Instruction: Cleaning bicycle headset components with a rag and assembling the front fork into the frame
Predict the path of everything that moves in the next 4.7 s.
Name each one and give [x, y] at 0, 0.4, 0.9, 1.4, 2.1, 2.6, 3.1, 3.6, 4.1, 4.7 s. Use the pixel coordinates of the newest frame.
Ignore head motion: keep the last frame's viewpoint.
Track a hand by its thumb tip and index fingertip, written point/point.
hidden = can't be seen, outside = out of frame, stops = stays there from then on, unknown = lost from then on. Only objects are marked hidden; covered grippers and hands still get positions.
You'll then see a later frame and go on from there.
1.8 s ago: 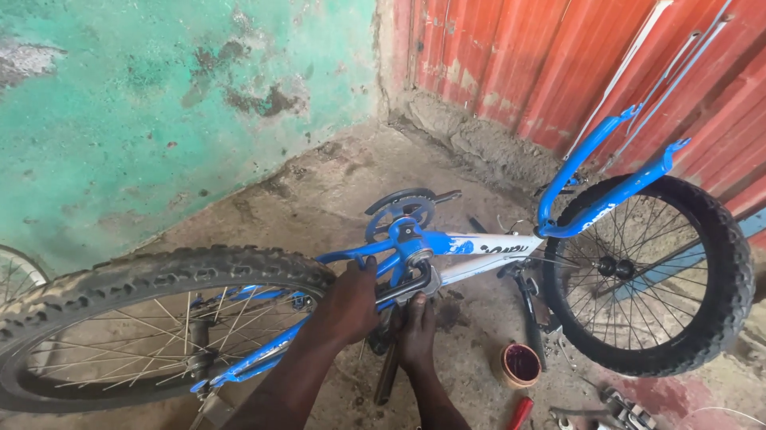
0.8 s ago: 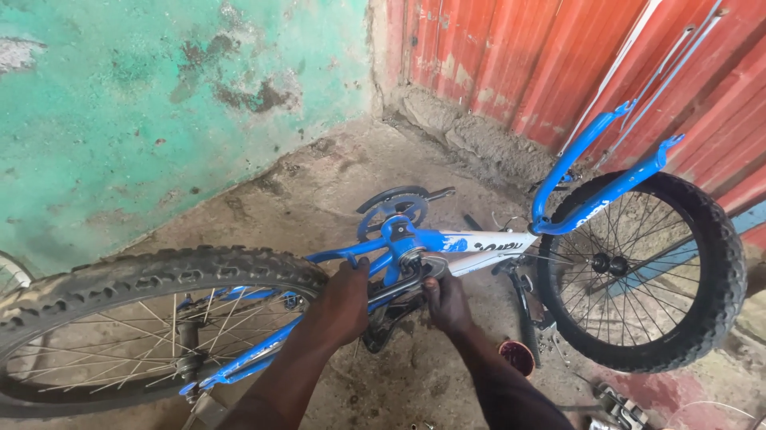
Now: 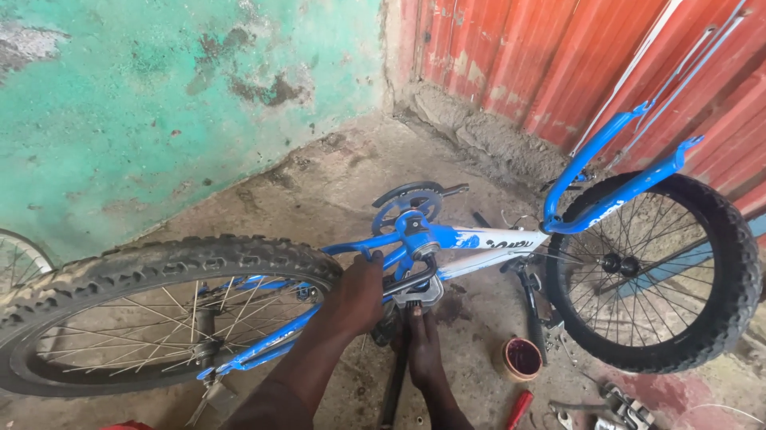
large adjustable wrench: [408, 332] [402, 350] [401, 354] [405, 348] [397, 325] [400, 312] [399, 305] [431, 285] [447, 268] [448, 264]
right hand: [419, 310]/[406, 319] [413, 330]/[397, 339] [410, 334]/[395, 349] [418, 336]/[400, 342] [417, 304]/[391, 317] [423, 294]/[392, 306] [413, 287]/[395, 302] [422, 281]/[420, 295] [427, 279]/[436, 285] [427, 276]/[444, 281]

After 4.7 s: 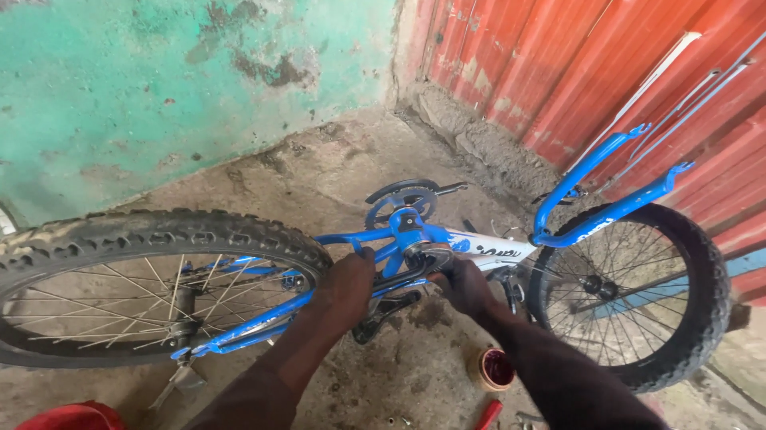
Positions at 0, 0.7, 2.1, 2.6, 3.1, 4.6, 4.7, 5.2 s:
large adjustable wrench: [440, 265] [382, 416] [376, 328] [375, 313] [389, 296] [389, 296] [387, 297] [390, 341]
left hand: [358, 283]/[362, 254] [449, 288]/[451, 222] [371, 301]/[359, 281] [382, 285]/[358, 302] [393, 282]/[356, 294] [370, 298]/[356, 296] stops
right hand: [419, 274]/[434, 281] [397, 376]/[395, 392] [397, 312]/[373, 326] [404, 292]/[375, 304] [409, 287]/[378, 295] [396, 287]/[385, 287] [382, 291]/[387, 281] [406, 321]/[381, 336]

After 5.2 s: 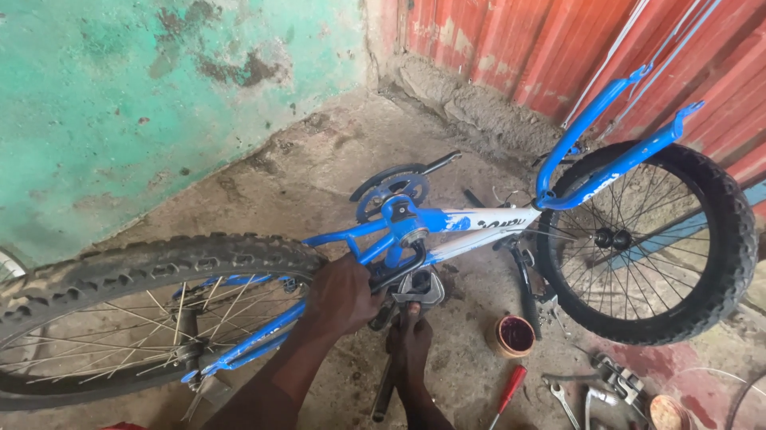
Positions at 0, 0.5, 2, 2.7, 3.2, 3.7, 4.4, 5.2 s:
blue and white bicycle: [408, 223] [409, 225] [410, 225] [411, 224] [410, 223] [412, 232] [418, 252] [397, 270]
large adjustable wrench: [403, 328] [407, 342] [403, 281] [417, 266] [427, 291] [411, 375] outside outside
left hand: [378, 292]/[359, 291] [378, 290]/[358, 288] [388, 289]/[357, 286] [378, 293]/[359, 288] [380, 290]/[365, 287] [393, 297]/[368, 288] [377, 265]/[379, 253] outside
right hand: [417, 307]/[395, 326] [417, 315]/[396, 340] [415, 269]/[393, 278] [415, 264]/[413, 267] [422, 285]/[427, 272] [402, 410]/[411, 417] outside/[471, 410] [486, 408]/[488, 373]

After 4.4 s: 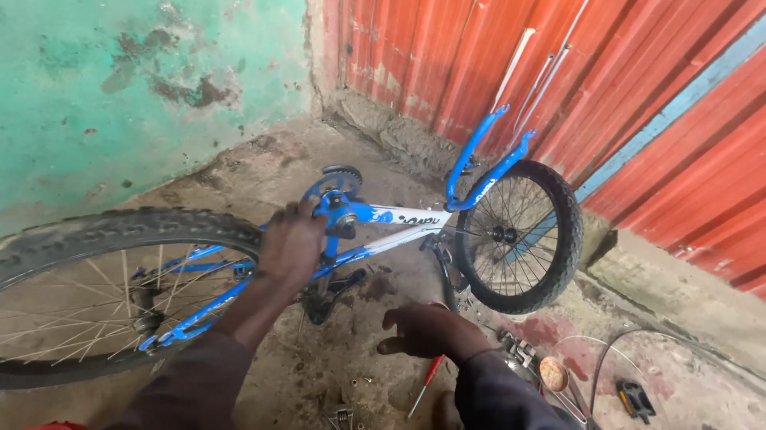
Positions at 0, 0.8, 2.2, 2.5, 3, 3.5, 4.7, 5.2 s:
blue and white bicycle: [345, 221] [330, 230] stops
left hand: [316, 229]/[317, 221] [361, 403]/[350, 385] [331, 308]/[313, 302] [336, 279]/[319, 291] [264, 248]/[243, 233] [323, 268]/[304, 259] [310, 264]/[279, 250] [282, 255]/[238, 216]
right hand: [384, 348]/[387, 327] [398, 326]/[401, 309] [370, 339]/[374, 326] [375, 338]/[379, 325] [377, 338]/[382, 325] [375, 341]/[378, 328] stops

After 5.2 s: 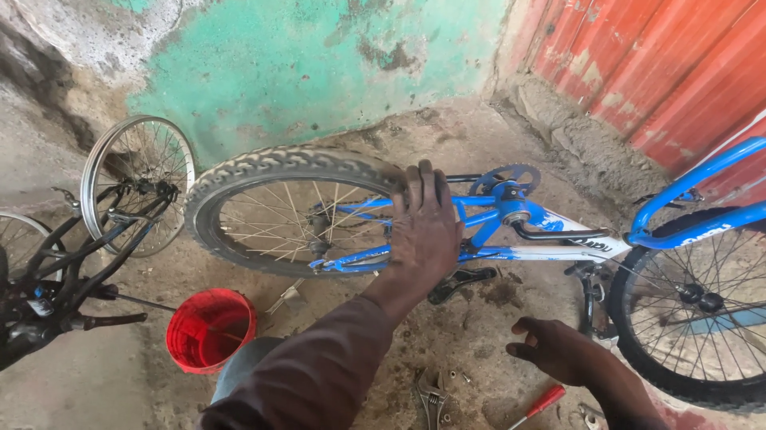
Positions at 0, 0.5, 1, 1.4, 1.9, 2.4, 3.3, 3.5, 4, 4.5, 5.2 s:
loose black wheel with knobby tire: [701, 301] [701, 301] [701, 301] [701, 301] [701, 301] [756, 279] [745, 288] [764, 304] outside outside outside
left hand: [460, 222]/[435, 172] [470, 238]/[447, 190] [466, 238]/[441, 194] [484, 245]/[452, 217] [537, 319]/[536, 304] [607, 368]/[617, 346] [570, 379]/[580, 357] [567, 384]/[561, 365] [572, 341]/[566, 322] [556, 273]/[548, 277] [482, 212]/[481, 218]
right hand: [513, 348]/[517, 335] [512, 348]/[514, 334] [513, 347]/[516, 333] [513, 343]/[515, 327] [583, 299]/[568, 299] outside [744, 325]/outside outside outside outside outside

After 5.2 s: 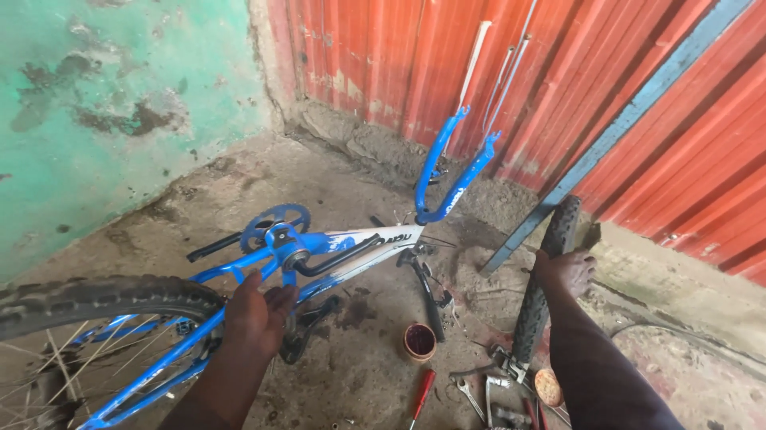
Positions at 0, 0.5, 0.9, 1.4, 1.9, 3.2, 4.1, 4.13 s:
blue and white bicycle: [293, 253] [293, 259] [290, 254] [236, 246] [214, 259] [109, 328] [176, 272] [179, 265]
loose black wheel with knobby tire: [545, 287] [495, 298] stops
left hand: [254, 274]/[265, 276] [241, 299]/[247, 289] [236, 296]/[245, 285] [182, 289]/[187, 275] [174, 293]/[178, 277] [172, 324]/[200, 316] [240, 275]/[248, 278] [244, 268]/[253, 271]
right hand: [541, 253]/[584, 256] [447, 197]/[471, 194] [470, 149]/[478, 158] [430, 93]/[426, 105] [452, 59]/[447, 97] [290, 309]/[283, 323] [361, 256]/[357, 282] [366, 255]/[361, 279]

